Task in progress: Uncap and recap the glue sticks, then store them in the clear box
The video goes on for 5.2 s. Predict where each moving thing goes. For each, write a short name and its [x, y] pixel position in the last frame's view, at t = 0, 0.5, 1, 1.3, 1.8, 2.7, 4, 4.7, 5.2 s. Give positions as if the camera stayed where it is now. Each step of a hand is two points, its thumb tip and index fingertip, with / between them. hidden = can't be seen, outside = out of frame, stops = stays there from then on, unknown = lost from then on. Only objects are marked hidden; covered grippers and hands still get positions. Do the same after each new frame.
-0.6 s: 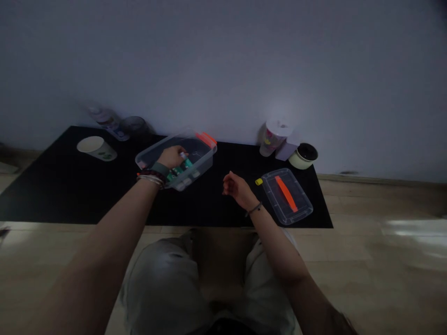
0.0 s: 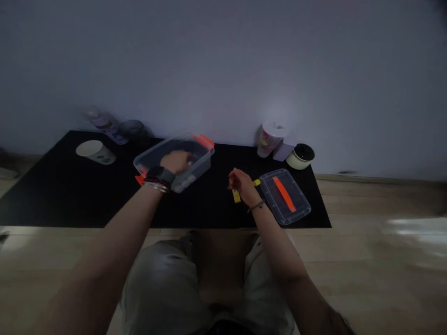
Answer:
yellow glue stick: [236, 195] [235, 192] [227, 186] [218, 187] [216, 182] [222, 185] [222, 190] [223, 183] [222, 183]
yellow glue stick cap: [256, 182] [256, 182] [256, 182] [256, 182] [255, 182] [229, 180] [224, 185] [226, 179] [225, 178]
left hand: [190, 166]/[192, 160] [219, 181]/[222, 177] [220, 186]/[220, 186] [222, 181]/[221, 185] [222, 180]/[219, 185] [227, 188]/[226, 187] [223, 193]/[223, 190] [226, 185]/[225, 185] [224, 185]/[223, 183]
right hand: [233, 168]/[230, 177] [234, 186]/[240, 186] [222, 185]/[227, 190] [225, 185]/[223, 187] [260, 185]/[255, 181] [229, 179]/[230, 177] [226, 178]/[225, 188] [228, 173]/[228, 177] [226, 173]/[226, 176]

